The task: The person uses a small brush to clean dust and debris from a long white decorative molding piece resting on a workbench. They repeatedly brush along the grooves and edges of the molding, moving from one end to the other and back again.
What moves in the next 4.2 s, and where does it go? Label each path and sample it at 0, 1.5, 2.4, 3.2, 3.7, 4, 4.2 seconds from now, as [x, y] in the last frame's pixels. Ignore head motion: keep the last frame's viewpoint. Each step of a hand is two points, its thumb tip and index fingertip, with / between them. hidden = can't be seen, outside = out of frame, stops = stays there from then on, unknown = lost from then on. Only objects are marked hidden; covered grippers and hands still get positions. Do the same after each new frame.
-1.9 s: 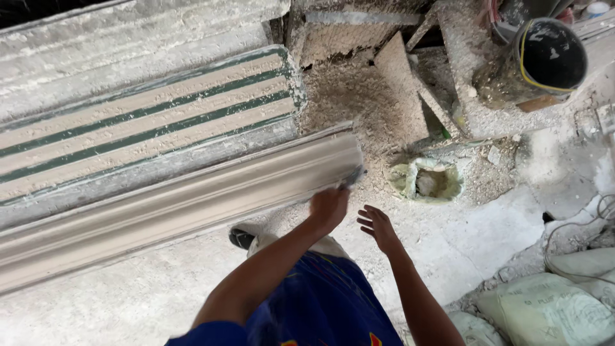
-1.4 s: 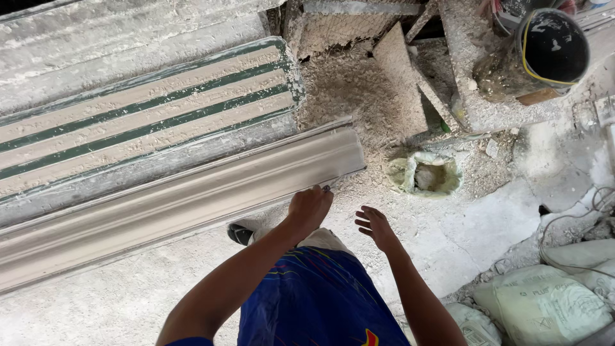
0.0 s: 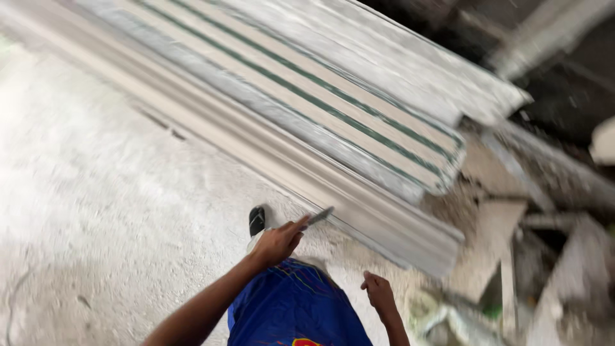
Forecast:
small putty knife with dark handle: [313, 219] outside outside outside outside outside outside
left hand: [300, 236]/[306, 212] outside outside outside outside outside outside
right hand: [364, 270]/[363, 286] [27, 100]/[31, 100] outside outside outside outside outside

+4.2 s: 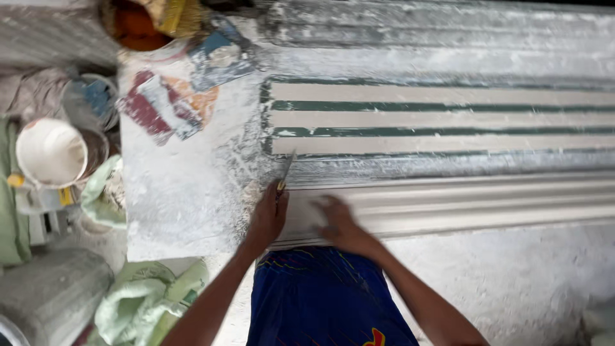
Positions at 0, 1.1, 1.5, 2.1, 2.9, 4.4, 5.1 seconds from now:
small putty knife with dark handle: [286, 175] [392, 177] [482, 159] [461, 151] [548, 149] outside outside
left hand: [289, 194]/[284, 182] [374, 178]/[383, 173] [462, 158]/[472, 152] [443, 149]/[461, 144] [533, 149]/[540, 145] outside outside
right hand: [319, 231]/[316, 204] [417, 209]/[442, 191] [413, 201]/[442, 185] [523, 193]/[550, 185] [524, 197]/[550, 186] outside outside

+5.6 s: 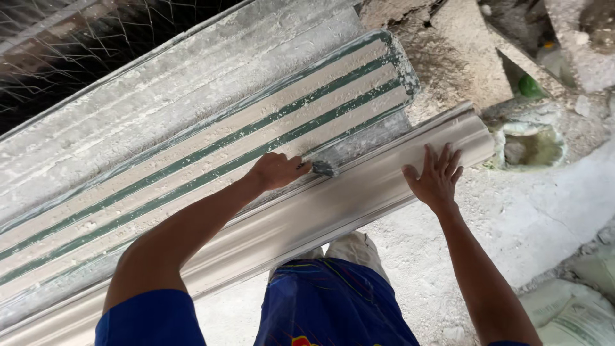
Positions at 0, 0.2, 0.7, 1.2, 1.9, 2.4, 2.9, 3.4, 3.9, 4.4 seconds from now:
small putty knife with dark handle: [315, 166] [300, 176] [358, 148] [402, 126] [436, 111] [374, 141] outside outside outside outside
left hand: [291, 171]/[310, 160] [276, 184]/[296, 171] [336, 155]/[349, 146] [393, 127]/[401, 117] [430, 115]/[433, 105] [374, 151]/[371, 136] outside outside outside outside
right hand: [406, 167]/[430, 144] [407, 169]/[429, 142] [403, 177]/[426, 143] [402, 187]/[424, 142] [405, 186]/[428, 143] [393, 180]/[415, 138] [272, 212]/[278, 187] outside outside outside

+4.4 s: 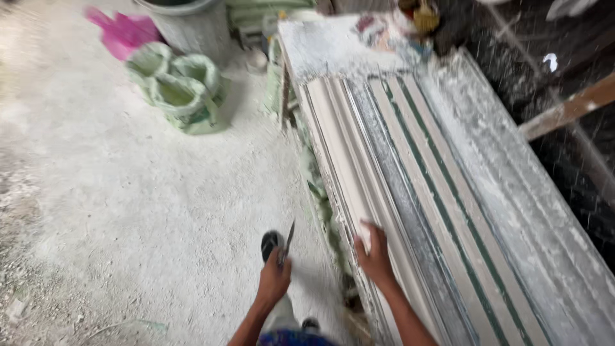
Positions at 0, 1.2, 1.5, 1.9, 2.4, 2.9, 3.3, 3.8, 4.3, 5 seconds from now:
small putty knife with dark handle: [287, 245] [293, 116] [295, 115] [292, 99] [292, 109] [292, 82] [298, 128] [290, 123] [294, 109] [302, 159]
left hand: [288, 256]/[280, 245] [296, 133]/[291, 121] [297, 137]/[292, 124] [295, 122]/[291, 110] [293, 111]/[289, 101] [294, 100]/[289, 93] [296, 139]/[292, 135] [292, 132]/[290, 128] [296, 116]/[291, 112] [300, 176]/[298, 163]
right hand: [356, 237]/[361, 222] [332, 168]/[343, 155] [329, 169]/[340, 156] [330, 168]/[340, 156] [331, 166]/[341, 153] [333, 165]/[344, 153] [333, 166]/[345, 154] [333, 167]/[344, 154] [333, 166]/[345, 154] [333, 173]/[344, 160]

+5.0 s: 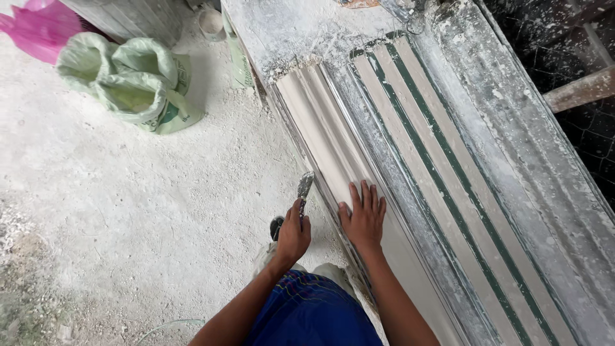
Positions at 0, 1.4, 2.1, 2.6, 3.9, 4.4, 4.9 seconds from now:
small putty knife with dark handle: [303, 195] [296, 153] [319, 237] [329, 254] [381, 336] outside outside
left hand: [306, 218]/[298, 199] [300, 168]/[295, 156] [296, 245]/[304, 245] [309, 251]/[319, 253] [365, 334]/[369, 332] outside outside
right hand: [342, 204]/[352, 184] [349, 216]/[360, 196] [367, 261]/[385, 247] outside outside outside outside

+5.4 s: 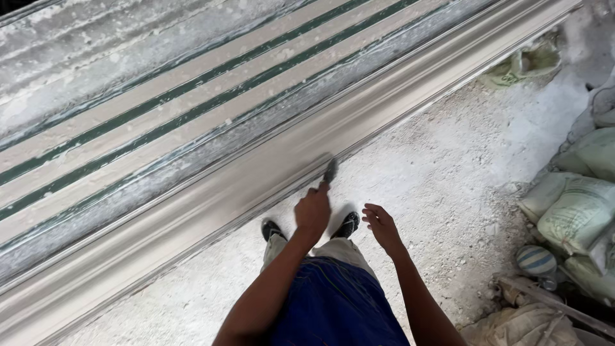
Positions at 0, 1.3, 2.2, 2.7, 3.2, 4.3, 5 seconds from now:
small putty knife with dark handle: [328, 177] [452, 101] [499, 73] [477, 87] [501, 73] [542, 61] [598, 22]
left hand: [325, 195]/[326, 185] [450, 114]/[448, 109] [495, 86]/[493, 82] [480, 100]/[477, 95] [502, 86]/[498, 81] [543, 71]/[539, 67] [596, 35]/[591, 35]
right hand: [368, 213]/[365, 206] [474, 95]/[474, 72] [514, 70]/[509, 56] [531, 59]/[527, 45] [535, 57]/[524, 49] [565, 54]/[545, 64] [584, 47]/[567, 53]

